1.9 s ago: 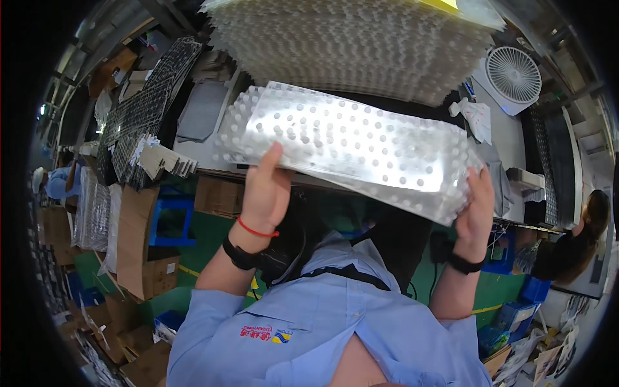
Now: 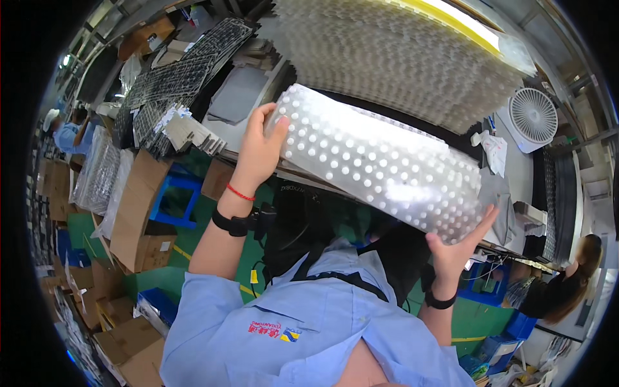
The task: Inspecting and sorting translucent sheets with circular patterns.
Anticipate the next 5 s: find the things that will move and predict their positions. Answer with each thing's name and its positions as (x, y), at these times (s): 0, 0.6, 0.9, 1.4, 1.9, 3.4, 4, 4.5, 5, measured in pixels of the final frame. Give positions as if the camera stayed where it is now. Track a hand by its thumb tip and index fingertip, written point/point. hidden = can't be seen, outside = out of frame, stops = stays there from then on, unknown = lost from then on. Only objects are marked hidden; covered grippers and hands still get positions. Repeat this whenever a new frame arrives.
stack of translucent dotted sheets: (379, 163) (380, 141) (378, 136) (378, 139) (378, 139) (378, 139) (378, 139) (378, 139) (383, 141)
translucent dotted sheet: hidden hidden hidden (392, 143) (402, 150) (483, 184) (533, 221) (512, 202) (509, 148)
left hand: (284, 118)/(272, 107) (297, 162)/(269, 96) (295, 153)/(268, 98) (317, 174)/(292, 125) (277, 157)/(291, 168) (322, 158)/(327, 157) (486, 197)/(499, 167) (260, 116)/(259, 100) (272, 121)/(267, 105)
right hand: (438, 224)/(497, 203) (448, 203)/(492, 175) (462, 192)/(492, 172) (497, 185)/(507, 176) (512, 192)/(515, 183) (505, 236)/(509, 222) (502, 275)/(516, 268) (493, 261)/(504, 262) (483, 182)/(490, 174)

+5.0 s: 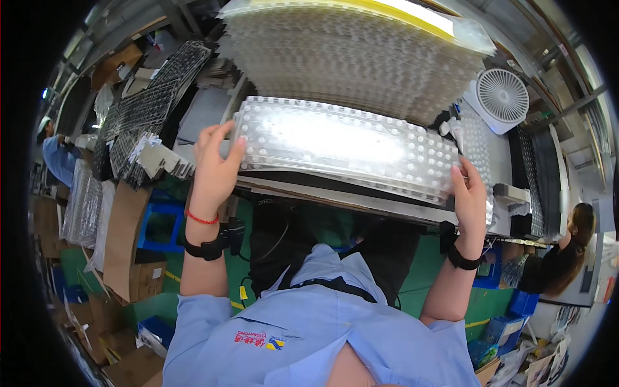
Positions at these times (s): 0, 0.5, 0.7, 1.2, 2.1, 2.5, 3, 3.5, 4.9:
translucent dotted sheet: (348, 143) (351, 143) (354, 142) (360, 146) (465, 175) (490, 184) (480, 181) (482, 161) (482, 161)
translucent dotted sheet: hidden hidden hidden hidden hidden hidden (348, 148) (354, 153) (505, 175)
left hand: (236, 141)/(229, 126) (242, 147)/(238, 134) (241, 148)/(236, 136) (247, 144)/(242, 124) (234, 143)/(233, 127) (239, 141)/(232, 129) (238, 140)/(240, 130) (226, 156)/(223, 140) (240, 143)/(234, 129)
right hand: (455, 171)/(462, 161) (462, 167)/(463, 152) (460, 169)/(461, 154) (456, 174)/(462, 155) (496, 265)/(503, 251) (487, 240)/(501, 233) (485, 239)/(499, 238) (439, 178)/(457, 157) (501, 245)/(505, 238)

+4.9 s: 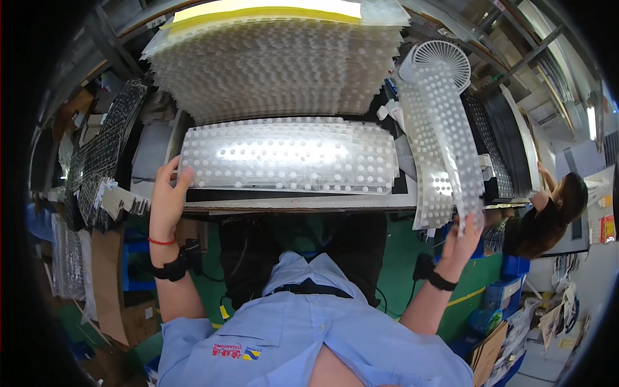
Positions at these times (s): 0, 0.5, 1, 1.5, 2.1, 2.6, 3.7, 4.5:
stack of translucent dotted sheets: (288, 156) (283, 158) (283, 158) (283, 158) (283, 158) (281, 155) (272, 164) (272, 164)
translucent dotted sheet: (457, 145) (421, 141) (421, 143) (421, 143) (421, 143) hidden hidden hidden
translucent dotted sheet: (288, 155) (279, 154) (266, 159) (275, 163) (281, 169) (415, 152) (425, 143) (425, 143)
translucent dotted sheet: hidden hidden hidden hidden hidden (280, 154) (277, 148) (268, 136)
left hand: (185, 171)/(179, 158) (179, 163)/(181, 149) (189, 173)/(185, 148) (190, 176)/(184, 150) (189, 171)/(187, 149) (191, 163)/(191, 149) (182, 160)/(183, 147) (193, 155)/(186, 136)
right hand: (470, 216)/(472, 208) (426, 189)/(448, 176) (375, 171)/(404, 144) (372, 171)/(404, 147) (378, 194)/(383, 169) (469, 232)/(469, 219) (390, 174)/(415, 149) (384, 168)/(400, 143)

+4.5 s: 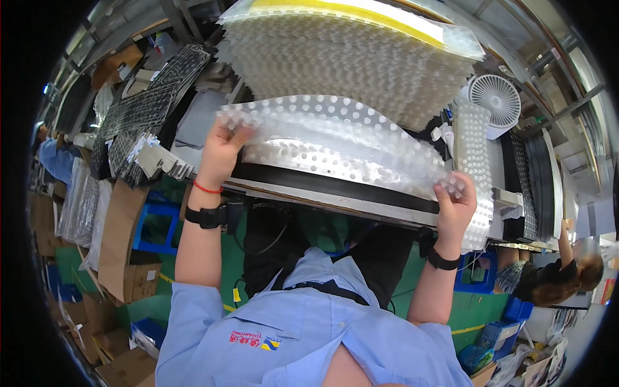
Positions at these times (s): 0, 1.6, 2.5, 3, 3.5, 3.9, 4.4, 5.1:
stack of translucent dotted sheets: (340, 159) (340, 159) (340, 159) (340, 159) (340, 159) (340, 159) (340, 159) (357, 163)
translucent dotted sheet: (340, 131) (481, 175) (481, 175) (481, 175) (481, 175) (481, 175) (481, 175) hidden
translucent dotted sheet: hidden (349, 156) (356, 154) (360, 132) (349, 147) (362, 208) (513, 181) (469, 175)
left hand: (250, 131)/(247, 111) (258, 141)/(251, 126) (267, 127)/(261, 117) (248, 128)/(239, 107) (249, 127)/(243, 115) (269, 155)/(270, 132) (257, 127)/(250, 118) (271, 148)/(272, 150)
right hand: (432, 186)/(451, 166) (492, 232)/(517, 234) (431, 184)/(435, 169) (448, 186)/(465, 172) (435, 187)/(449, 170) (451, 255)/(456, 239) (502, 255)/(504, 251) (429, 198)/(457, 177)

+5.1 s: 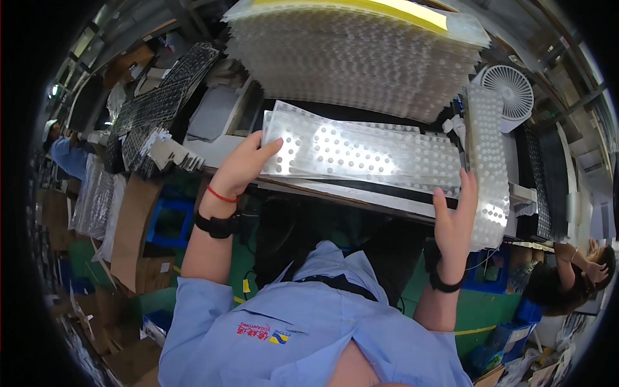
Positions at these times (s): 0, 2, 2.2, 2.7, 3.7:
stack of translucent dotted sheets: (363, 153) (321, 139) (329, 128) (199, 185) (366, 155)
left hand: (280, 140)/(282, 143) (267, 157)/(252, 117) (272, 158)/(265, 125) (169, 196)/(166, 169) (126, 139)/(131, 114)
right hand: (440, 191)/(469, 170) (422, 194)/(453, 158) (417, 190)/(442, 157) (367, 149)/(375, 105) (437, 197)/(442, 183)

